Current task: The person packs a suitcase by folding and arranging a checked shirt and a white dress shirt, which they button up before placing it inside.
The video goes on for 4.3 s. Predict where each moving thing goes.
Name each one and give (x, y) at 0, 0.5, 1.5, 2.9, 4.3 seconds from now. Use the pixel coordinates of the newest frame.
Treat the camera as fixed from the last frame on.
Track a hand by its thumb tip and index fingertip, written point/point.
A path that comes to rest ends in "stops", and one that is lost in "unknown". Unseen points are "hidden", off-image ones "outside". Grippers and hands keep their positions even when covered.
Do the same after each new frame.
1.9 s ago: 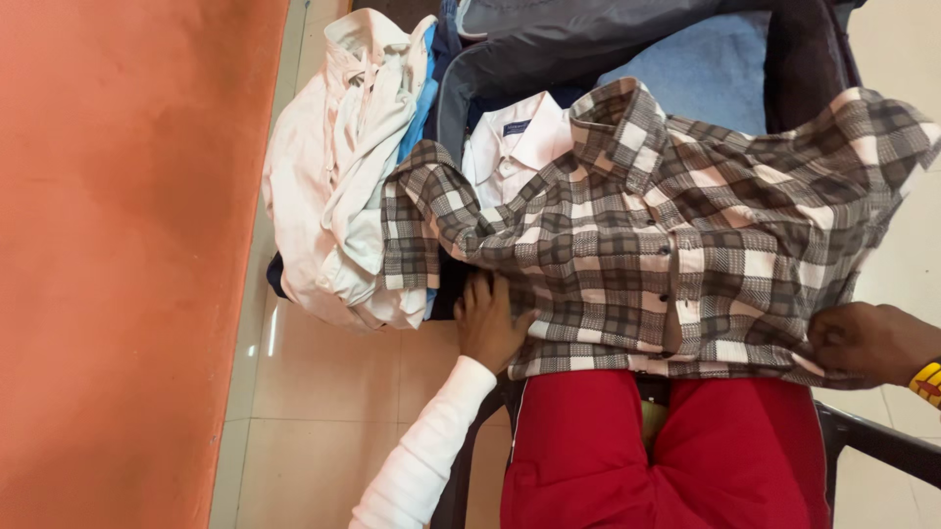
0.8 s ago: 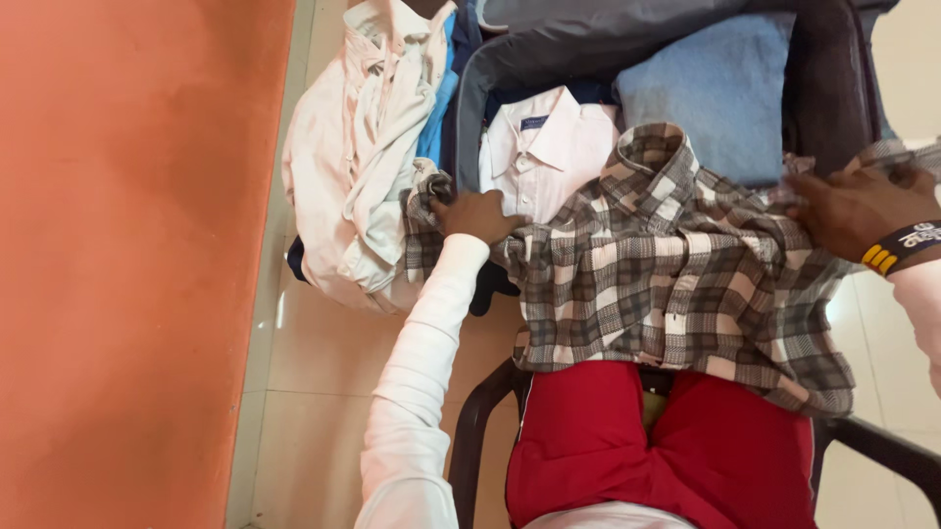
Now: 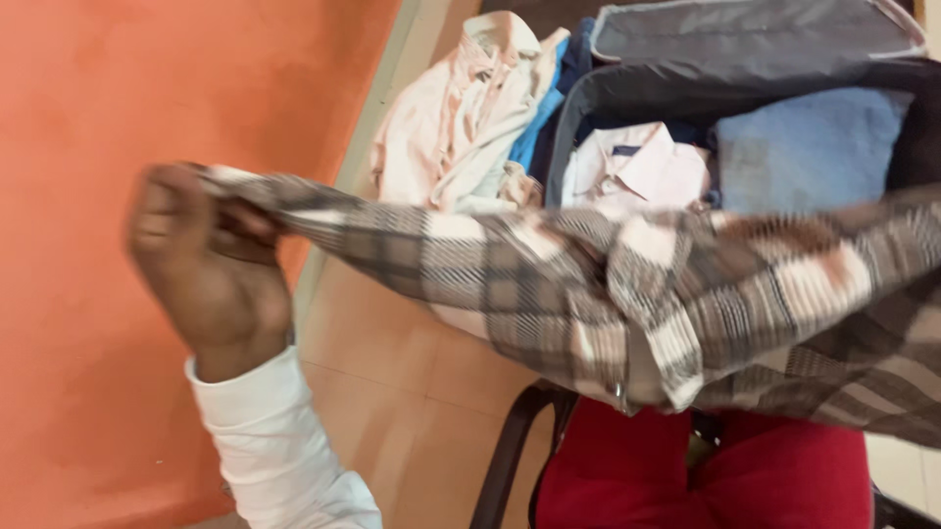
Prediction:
grey and white checked shirt: (647, 316) (465, 154) (462, 184) (452, 189) (459, 174)
left hand: (179, 174)/(217, 199) (372, 30)/(315, 14) (577, 276)/(570, 266) (458, 252)/(447, 252) (645, 284)/(614, 269)
right hand: (701, 186)/(712, 167) (577, 3)/outside (591, 261)/(576, 231) (598, 267)/(594, 258) (663, 306)/(674, 285)

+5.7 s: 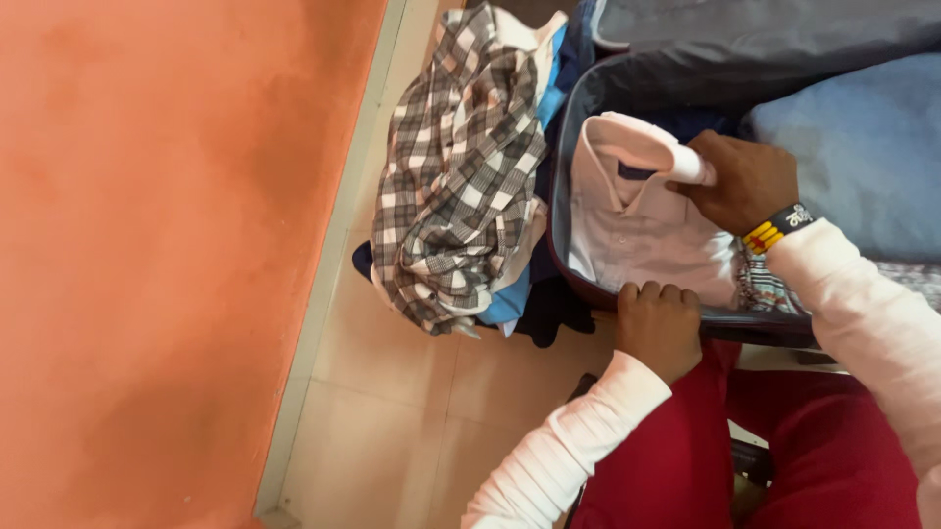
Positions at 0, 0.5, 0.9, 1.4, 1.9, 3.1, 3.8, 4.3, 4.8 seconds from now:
white dress shirt: (647, 220) (708, 216) (752, 213) (803, 210) (804, 194) (808, 202) (816, 209) (836, 205) (838, 321)
left hand: (688, 328)/(680, 313) (687, 323)/(676, 307) (671, 326)/(666, 306) (677, 328)/(676, 308) (715, 236)/(696, 210) (766, 155)/(722, 120) (773, 163)/(729, 116) (776, 184)/(738, 120) (724, 456)/(768, 418)

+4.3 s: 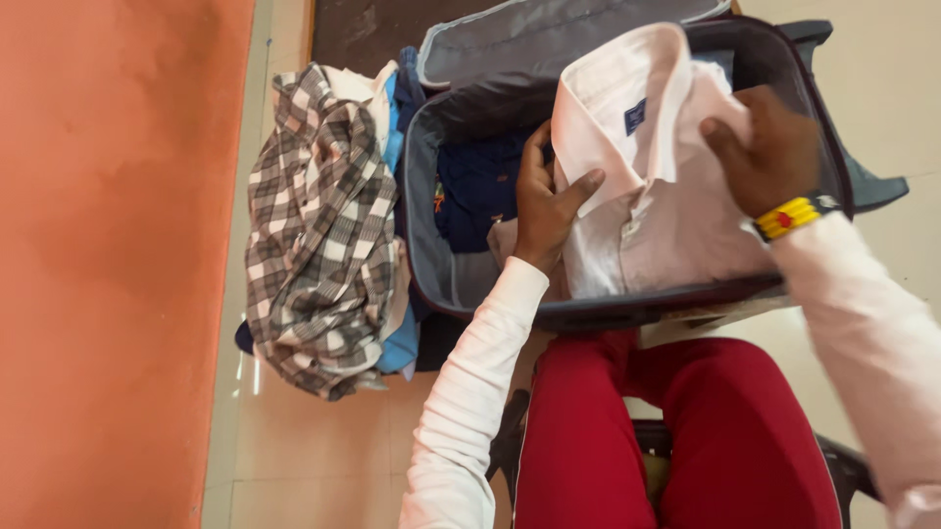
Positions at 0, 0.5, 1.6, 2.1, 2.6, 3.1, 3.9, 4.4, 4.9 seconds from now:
white dress shirt: (659, 184) (683, 290) (675, 308) (675, 295) (681, 271) (677, 248) (693, 247) (682, 256) (664, 248)
left hand: (602, 175)/(561, 123) (612, 437)/(630, 394) (594, 491)/(632, 448) (592, 231)/(619, 188) (602, 118)/(600, 108) (631, 258)/(612, 209) (659, 322)/(598, 262) (596, 350)/(599, 327) (585, 350)/(573, 314)
right hand: (705, 125)/(733, 113) (775, 430)/(779, 412) (742, 431)/(717, 395) (679, 205)/(717, 144) (699, 95)/(691, 95) (684, 208)/(700, 150) (574, 173)/(563, 160) (603, 129)/(616, 109) (589, 100)/(624, 81)

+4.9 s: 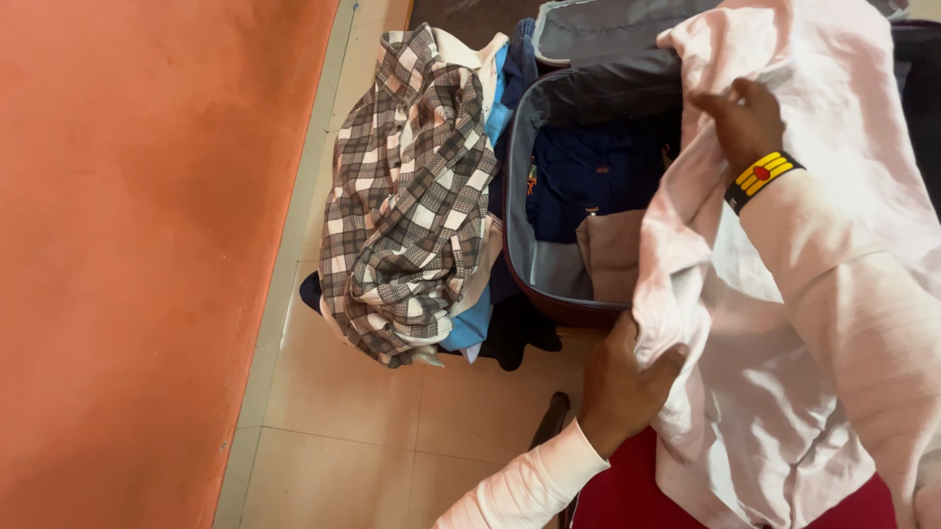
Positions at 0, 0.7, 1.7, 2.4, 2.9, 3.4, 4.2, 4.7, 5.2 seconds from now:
white dress shirt: (765, 257) (732, 254) (727, 248) (732, 254) (745, 245) (804, 239) (791, 258) (752, 253) (760, 240)
left hand: (672, 348)/(659, 310) (586, 357)/(580, 354) (579, 340)/(505, 299) (692, 271)/(656, 217) (811, 78)/(800, 98) outside outside (637, 396)/(636, 373) (565, 345)/(555, 341)
right hand: (697, 95)/(735, 79) (614, 172)/(621, 136) (520, 358)/(485, 301) (876, 300)/(881, 283) outside outside outside (887, 417)/(885, 353) outside

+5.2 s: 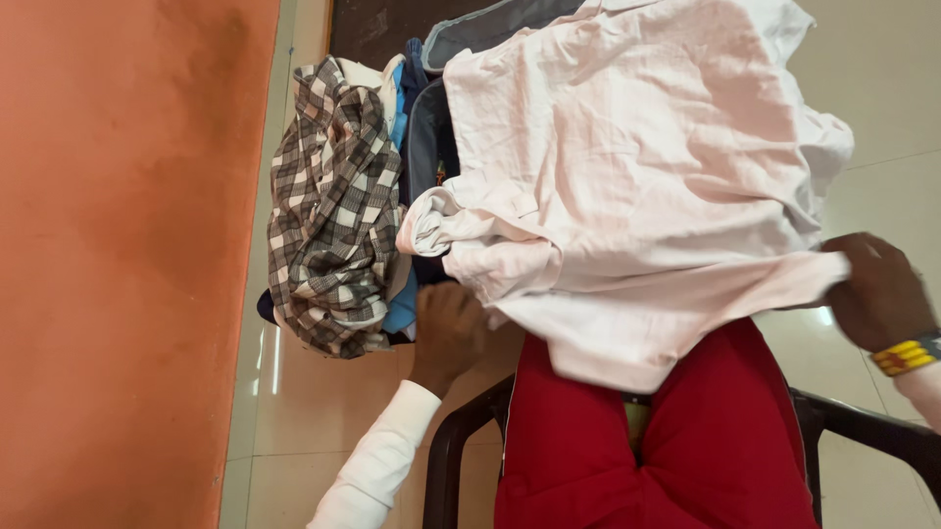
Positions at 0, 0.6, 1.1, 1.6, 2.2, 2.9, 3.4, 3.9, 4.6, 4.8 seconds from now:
white dress shirt: (640, 191) (648, 192) (639, 196) (649, 229) (658, 239) (663, 231) (666, 230) (665, 337) (607, 306) (617, 218)
left hand: (488, 310)/(479, 308) (353, 281)/(372, 287) (433, 303)/(435, 287) (481, 395)/(480, 387) (510, 336)/(515, 329) (529, 344)/(524, 323) (508, 278)/(514, 268) (530, 420)/(528, 395) (362, 223)/(351, 225) (342, 68)/(307, 64)
right hand: (824, 274)/(819, 251) (871, 257)/(866, 243) (878, 249)/(859, 235) (783, 344)/(787, 330) (807, 347)/(771, 304) (775, 324)/(755, 304) (775, 327)/(752, 295) (797, 413)/(774, 377) (757, 230)/(776, 187) (729, 170)/(755, 127)

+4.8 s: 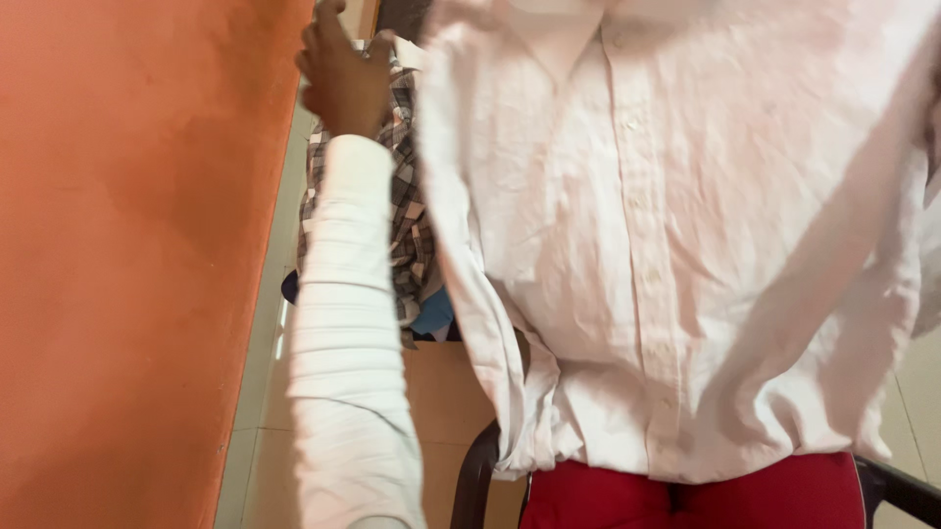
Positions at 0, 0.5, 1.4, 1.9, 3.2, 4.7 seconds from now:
white dress shirt: (669, 228) (681, 225) (661, 208) (655, 203) (652, 204) (654, 237)
left hand: (392, 41)/(354, 33) (494, 257)/(470, 229) (600, 395)/(612, 358) (599, 356)/(604, 329) (585, 348)/(590, 339) (621, 377)/(611, 367)
right hand: (805, 188)/(844, 143) (850, 260)/(907, 228) (818, 331)/(845, 336) (819, 334)/(885, 292) (850, 306)/(880, 275) (624, 364)/(639, 332)

